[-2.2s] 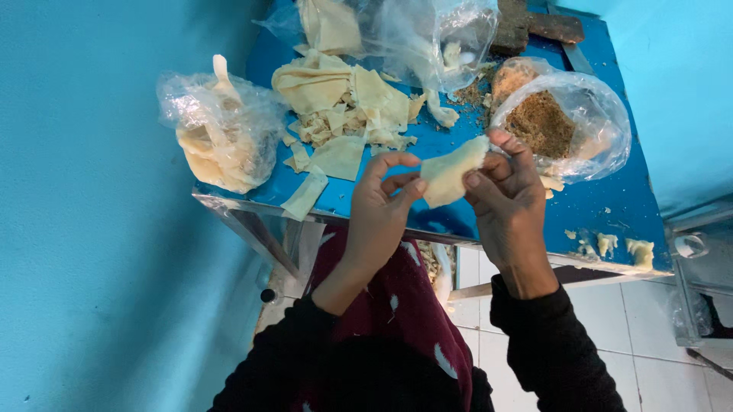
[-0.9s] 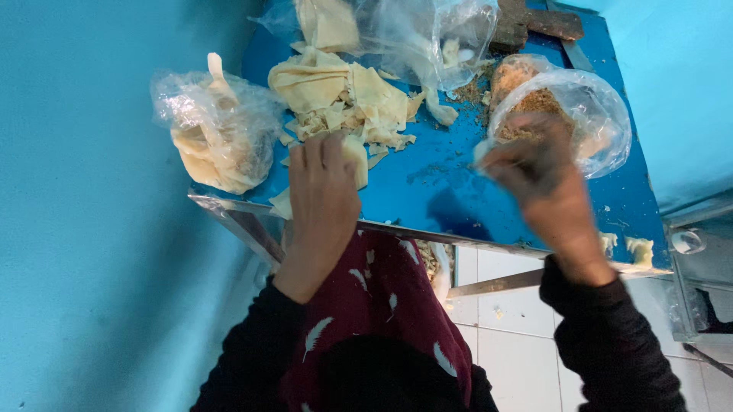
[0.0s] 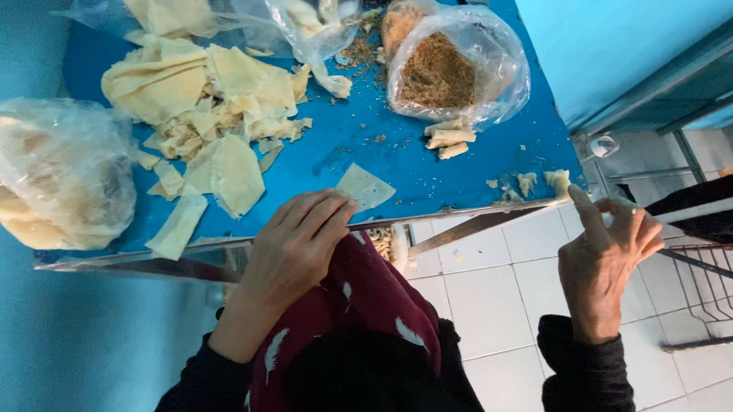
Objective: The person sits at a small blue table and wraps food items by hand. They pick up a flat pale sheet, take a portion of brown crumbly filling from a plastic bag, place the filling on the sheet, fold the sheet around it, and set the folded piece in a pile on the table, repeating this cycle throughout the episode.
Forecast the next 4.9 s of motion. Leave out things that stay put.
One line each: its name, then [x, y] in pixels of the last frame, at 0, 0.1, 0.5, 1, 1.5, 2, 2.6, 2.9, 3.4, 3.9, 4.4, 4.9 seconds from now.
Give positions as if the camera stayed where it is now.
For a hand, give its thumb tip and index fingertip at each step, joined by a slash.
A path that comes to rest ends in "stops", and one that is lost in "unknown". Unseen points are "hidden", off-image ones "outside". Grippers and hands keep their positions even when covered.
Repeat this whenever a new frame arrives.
pale pastry wrapper sheet: [364, 189] [364, 189] [364, 189] [364, 189] [364, 189] [364, 189] [364, 189] [364, 189] [364, 189] [364, 189] [378, 186] [376, 177]
pinch of brown crumbly filling: hidden hidden hidden hidden hidden hidden hidden [437, 66] [345, 184] [358, 197] [368, 203] hidden
left hand: [345, 230]/[352, 205] [348, 229]/[355, 203] [333, 235]/[354, 209] [311, 227]/[325, 198] [308, 232]/[316, 208] [321, 222]/[327, 204] [327, 219]/[327, 199] [322, 206]/[302, 193] [326, 201]/[311, 199] [333, 208]/[319, 210] [353, 214]/[352, 206] [360, 215]/[364, 203]
right hand: [607, 240]/[570, 203] [603, 245]/[568, 202] [551, 205]/[526, 195] [371, 173]/[323, 156] [438, 138]/[391, 138] [441, 61]/[426, 37] [444, 80]/[430, 42] [435, 74]/[436, 31] [354, 189]/[342, 162] [403, 188]/[380, 154] [407, 199]/[385, 151] [395, 211]/[380, 163]

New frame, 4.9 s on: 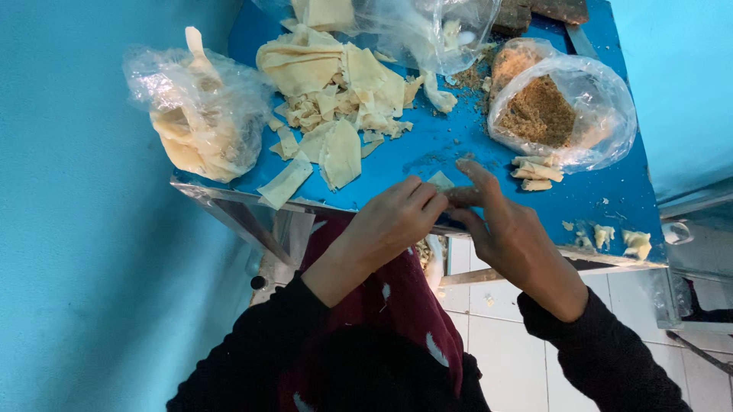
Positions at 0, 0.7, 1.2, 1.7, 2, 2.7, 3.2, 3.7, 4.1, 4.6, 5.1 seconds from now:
pale pastry wrapper sheet: [442, 187] [443, 181] [440, 188] [442, 193] [440, 190] [478, 184] [512, 189] [546, 194] stops
pale pastry wrapper sheet: [340, 154] [340, 154] [340, 154] [340, 154] [340, 154] [338, 134] [422, 180] [443, 203] [482, 192] [500, 113] [502, 150]
pale pastry wrapper sheet: [340, 154] [340, 154] [340, 154] [340, 154] [340, 154] [338, 134] [422, 180] [443, 203] [482, 192] [500, 113] [501, 150]
left hand: [425, 212]/[432, 201] [428, 201]/[431, 192] [434, 184]/[428, 177] [418, 199]/[423, 189] [419, 214]/[418, 200] [352, 135]/[339, 137] [410, 171]/[422, 166] [408, 190]/[434, 179] [424, 198]/[436, 168] [310, 185]/[326, 161] [247, 164]/[256, 141]
right hand: [460, 215]/[462, 167] [463, 197]/[462, 157] [454, 187]/[446, 142] [452, 194]/[447, 154] [463, 200]/[458, 167] [488, 186]/[506, 144] [505, 207]/[537, 166] [436, 234]/[471, 185] [481, 190]/[491, 151] [496, 106]/[507, 82] [498, 144]/[497, 105]

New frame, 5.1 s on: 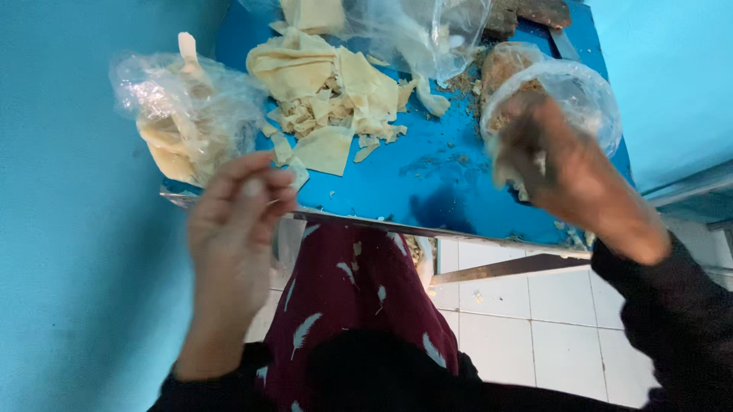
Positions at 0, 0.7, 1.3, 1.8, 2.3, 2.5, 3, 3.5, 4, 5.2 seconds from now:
pale pastry wrapper sheet: [500, 158] [466, 93] [424, 208] [443, 216] [468, 216] [478, 211] [444, 201] stops
pale pastry wrapper sheet: [500, 158] [467, 94] [425, 210] [446, 217] [447, 232] [432, 220] [342, 154] stops
left hand: [253, 186]/[262, 161] [312, 197]/[322, 177] [402, 208]/[422, 196] [453, 223]/[451, 191] [450, 221]/[452, 196] [425, 201]/[424, 181] [425, 206]/[435, 182] [437, 226]/[443, 209] [449, 225]/[453, 208] [425, 223]/[433, 210]
right hand: [509, 158]/[509, 120] [475, 86]/[492, 55] [456, 225]/[488, 177] [480, 239]/[482, 196] [506, 207]/[507, 180] [518, 204]/[518, 175] [495, 211]/[490, 183] [662, 281]/[632, 243] [669, 262]/[638, 233] [485, 195]/[447, 176]

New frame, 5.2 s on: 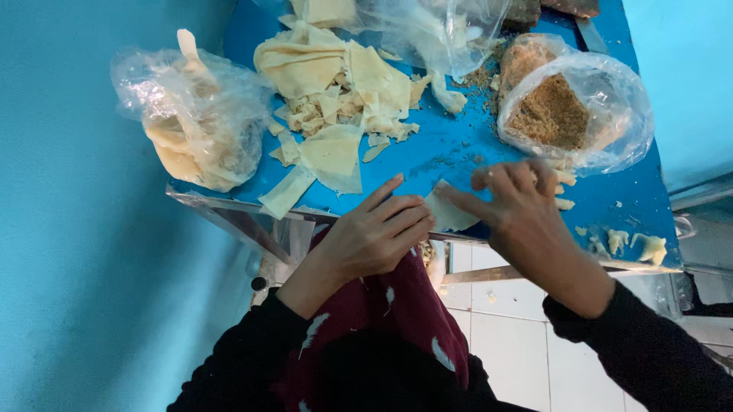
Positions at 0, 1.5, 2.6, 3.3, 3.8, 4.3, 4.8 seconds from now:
pinch of brown crumbly filling: hidden hidden [548, 118] [445, 221] [458, 236] [456, 237] [466, 239]
left hand: [418, 235]/[428, 222] [420, 223]/[422, 213] [428, 227]/[419, 216] [428, 238]/[417, 230] [436, 258]/[428, 241] [418, 241]/[424, 241] [437, 251]/[435, 249]
right hand: [487, 206]/[444, 184] [552, 115]/[549, 84] [550, 127]/[566, 93] [464, 227]/[461, 196] [467, 237]/[460, 200] [500, 248]/[498, 198] [507, 249]/[491, 211]

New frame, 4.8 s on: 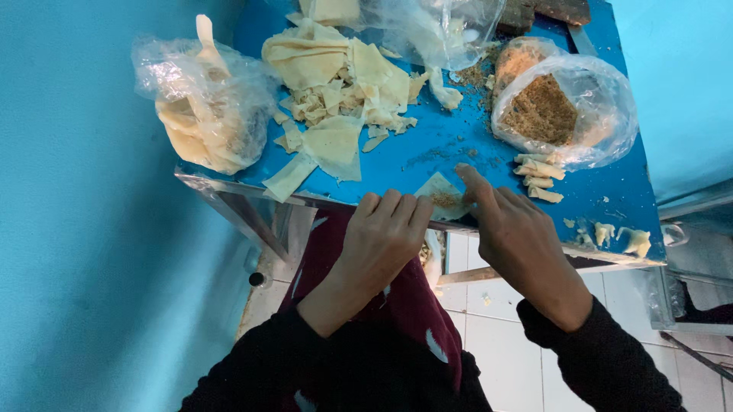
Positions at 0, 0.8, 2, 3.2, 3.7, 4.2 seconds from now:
left hand: [418, 212]/[415, 209] [424, 229]/[423, 202] [417, 216]/[423, 202] [432, 188]/[432, 182] [436, 183]/[435, 180] [438, 180]/[435, 180]
right hand: [482, 211]/[466, 171] [482, 215]/[466, 171] [458, 211]/[462, 161] [459, 192]/[457, 153] [458, 184]/[460, 149] [472, 193]/[466, 147]

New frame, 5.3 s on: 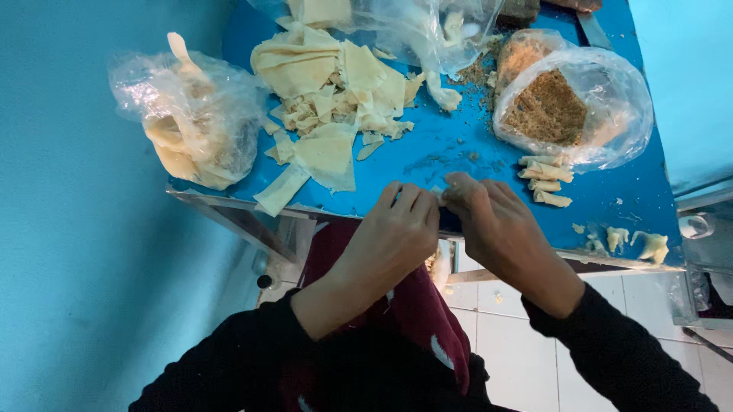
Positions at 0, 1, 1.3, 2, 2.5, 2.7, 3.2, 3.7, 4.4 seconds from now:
pale pastry wrapper sheet: [440, 196] [540, 168] [541, 169] stops
pale pastry wrapper sheet: [328, 157] [330, 144] [436, 185] [458, 204] [450, 205] stops
left hand: [418, 225]/[418, 209] [337, 147]/[325, 142] [432, 180]/[430, 180] [459, 204]/[451, 169] [434, 248]/[445, 229] [443, 249]/[453, 228] [446, 248]/[459, 230] [419, 254]/[437, 236] [409, 249]/[422, 228]
right hand: [460, 207]/[454, 178] [569, 193]/[560, 174] [497, 222]/[540, 165] [496, 226]/[533, 178] [690, 307]/[655, 261] [707, 318]/[660, 269] [684, 291]/[653, 255] [543, 238]/[489, 210] [490, 238]/[436, 208]

